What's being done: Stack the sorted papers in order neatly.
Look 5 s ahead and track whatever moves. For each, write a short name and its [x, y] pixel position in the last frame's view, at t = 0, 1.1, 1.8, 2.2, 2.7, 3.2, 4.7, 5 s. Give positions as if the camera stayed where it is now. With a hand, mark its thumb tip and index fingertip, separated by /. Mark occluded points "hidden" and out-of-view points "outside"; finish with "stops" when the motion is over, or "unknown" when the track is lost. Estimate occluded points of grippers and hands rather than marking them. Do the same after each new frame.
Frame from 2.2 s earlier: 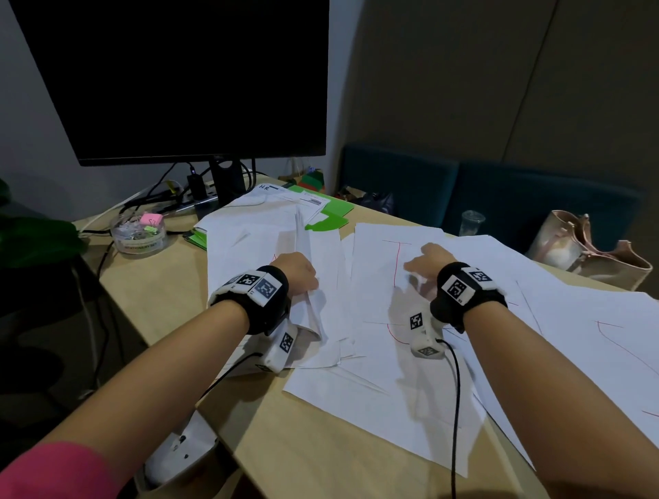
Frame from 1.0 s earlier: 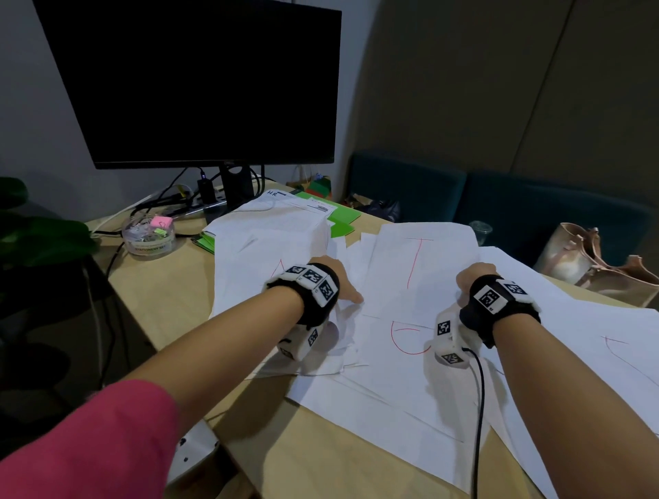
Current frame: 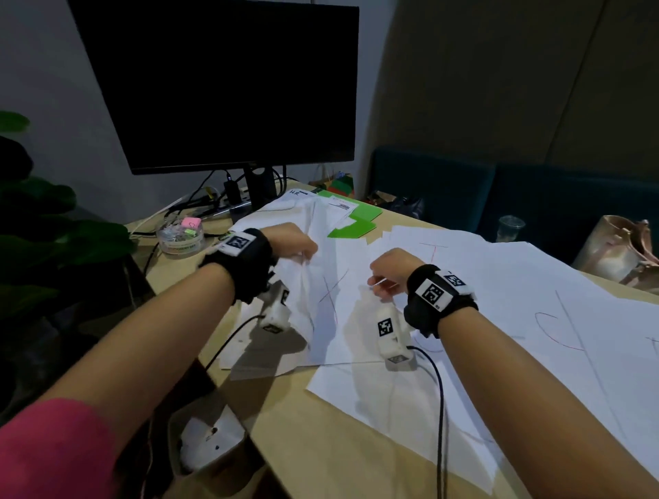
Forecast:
left hand: [313, 256]/[307, 261] [323, 266]/[311, 287] [320, 260]/[305, 275] [286, 252]/[287, 254] [277, 248]/[274, 254] [294, 257]/[282, 262] [279, 252]/[278, 259] [281, 260]/[263, 262]
right hand: [378, 272]/[373, 275] [297, 282]/[325, 262] [310, 275]/[334, 258] [349, 283]/[352, 280] [363, 286]/[364, 282] [277, 270]/[311, 260] [310, 277]/[328, 270] [343, 309]/[373, 287]

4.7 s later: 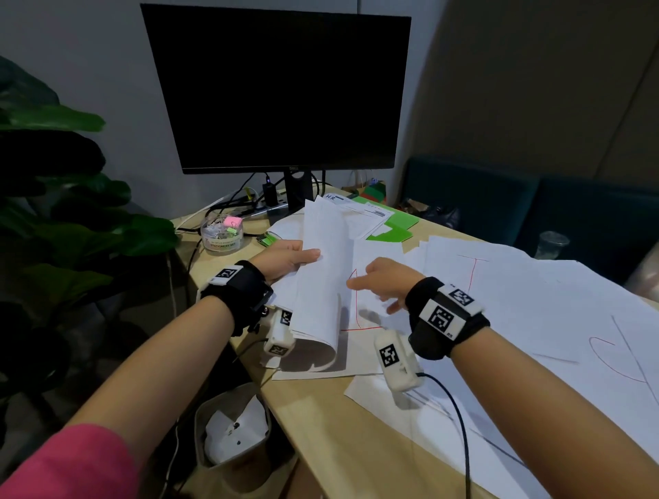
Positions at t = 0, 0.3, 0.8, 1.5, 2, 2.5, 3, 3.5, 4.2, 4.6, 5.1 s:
stack of white lettered sheets: [321, 290] [322, 293] [311, 284] [313, 287] [317, 286] [315, 286] [324, 284] [335, 287] [334, 291] stops
white sheet with red 1: [366, 303] [366, 304] [361, 304] [366, 301] [369, 293] [368, 289] [406, 275] [563, 321] [579, 334] [615, 350] outside
left hand: [319, 255]/[317, 262] [319, 263]/[304, 264] [313, 243]/[310, 250] [312, 253]/[297, 255] [326, 250]/[311, 253] [318, 252]/[300, 253] [329, 255]/[321, 250] [342, 260]/[324, 257] [334, 264]/[318, 261] [334, 264]/[323, 264] [346, 269]/[325, 266]
right hand: [349, 281]/[365, 276] [378, 316]/[409, 296] [391, 314]/[409, 316] [397, 310]/[411, 307] [412, 281]/[419, 291] [398, 283]/[418, 288] [466, 277]/[467, 279] [574, 333]/[615, 326] [463, 299]/[475, 300] [487, 315]/[490, 304] [527, 355]/[524, 327]

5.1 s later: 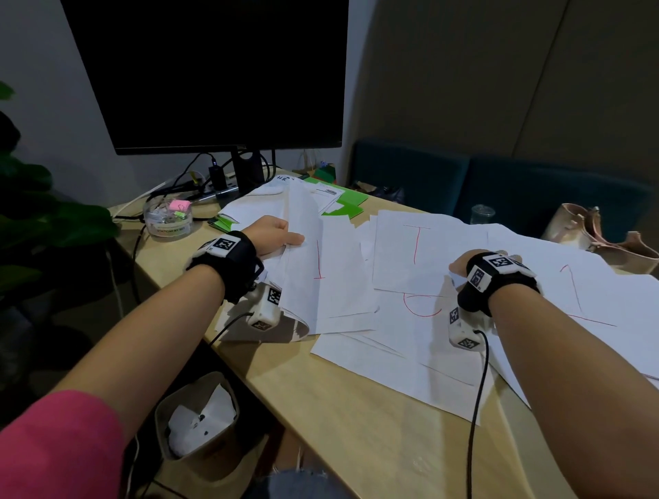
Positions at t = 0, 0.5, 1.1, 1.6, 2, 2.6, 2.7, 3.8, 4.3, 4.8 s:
stack of white lettered sheets: [299, 262] [298, 265] [278, 258] [281, 257] [270, 253] [266, 254] [267, 253] [287, 263] [295, 266] [295, 269]
white sheet with red T: [425, 253] [425, 253] [425, 253] [418, 244] [413, 244] [353, 260] [353, 262] [348, 258] [339, 267] [339, 267]
white sheet with red 1: [575, 293] [552, 281] stops
left hand: [303, 240]/[283, 237] [302, 241]/[290, 240] [273, 224]/[255, 224] [285, 226]/[274, 233] [275, 215]/[266, 220] [271, 221]/[262, 219] [274, 222]/[265, 218] [287, 234]/[265, 239] [306, 235]/[286, 249] [318, 234]/[297, 251]
right hand: [463, 300]/[460, 279] [433, 285]/[446, 283] [431, 280]/[448, 276] [385, 286]/[421, 280] [429, 278]/[434, 260] [353, 246]/[374, 247] [375, 250]/[395, 246] [382, 253]/[367, 240] [300, 242]/[334, 250] [301, 246]/[329, 254]

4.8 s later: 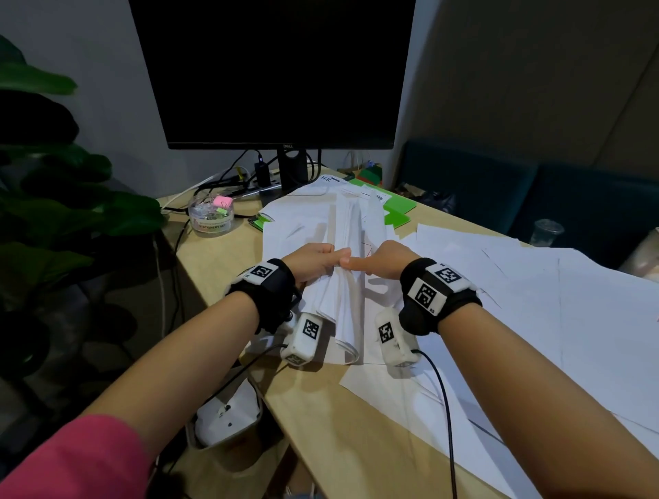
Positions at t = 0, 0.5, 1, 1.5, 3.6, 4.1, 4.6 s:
stack of white lettered sheets: [332, 283] [326, 277] [301, 263] [294, 261] [286, 287] [280, 290] [285, 300]
white sheet with red T: [379, 288] [406, 235] [406, 229] [415, 245] [406, 239] stops
white sheet with red B: hidden [363, 283] [353, 282] [349, 284] [466, 183] [434, 196] [399, 226]
left hand: [360, 249]/[336, 264] [333, 248]/[326, 250] [298, 224]/[289, 225] [295, 222]/[284, 221] [378, 296]/[364, 256] [348, 313]/[317, 286] [295, 261]/[284, 265]
right hand: [340, 259]/[370, 268] [398, 271]/[402, 272] [403, 269]/[407, 270] [397, 279]/[404, 277] [516, 211]/[519, 203] [475, 230]/[485, 217] [437, 263]/[448, 257]

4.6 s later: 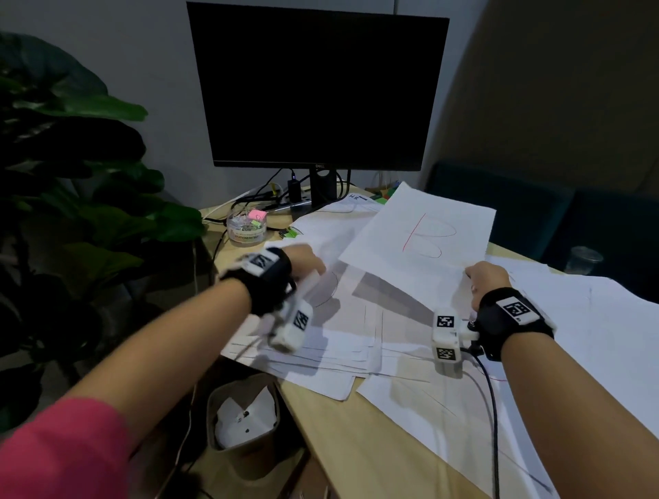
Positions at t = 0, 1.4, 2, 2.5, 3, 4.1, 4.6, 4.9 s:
stack of white lettered sheets: [309, 309] [323, 298] [328, 304] [325, 299] [321, 301] [319, 300] [327, 305] [325, 305]
left hand: [320, 272]/[310, 276] [352, 274]/[346, 284] [367, 279]/[349, 277] [394, 297]/[360, 290] [354, 284]/[352, 287] [325, 280]/[334, 287] [328, 288]/[328, 294] [328, 272]/[321, 274]
right hand: [460, 283]/[471, 278] [356, 292]/[349, 291] [395, 290]/[392, 290] [384, 285]/[380, 285] [388, 288]/[381, 287] [320, 291]/[324, 294] [358, 256]/[360, 287] [376, 307]/[373, 298]

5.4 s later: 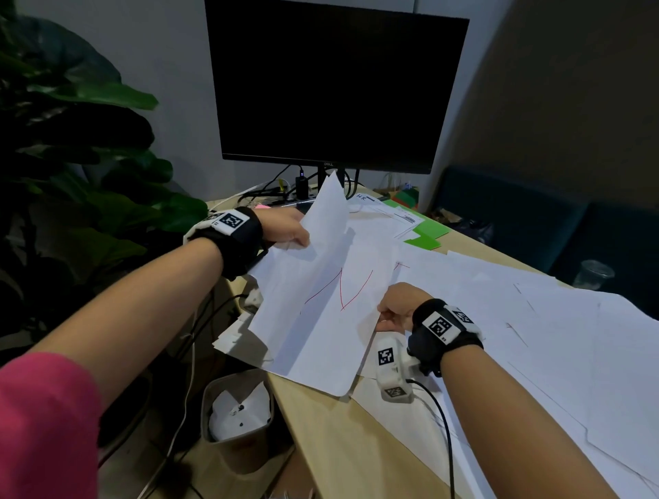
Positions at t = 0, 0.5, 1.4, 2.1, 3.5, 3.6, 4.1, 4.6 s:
stack of white lettered sheets: [314, 293] [324, 296] [326, 306] [329, 306] [319, 296] [319, 296] [325, 303] [315, 293]
left hand: [304, 246]/[310, 244] [324, 264]/[324, 213] [341, 273]/[339, 251] [329, 264]/[340, 244] [315, 235]/[329, 244] [317, 237]/[331, 245] [346, 271]/[329, 271] [315, 242]/[307, 240]
right hand: [381, 312]/[376, 304] [359, 300]/[357, 278] [326, 294]/[345, 309] [362, 271]/[360, 299] [380, 287]/[379, 288] [380, 287]/[373, 294] [382, 247]/[349, 272] [367, 296]/[365, 296]

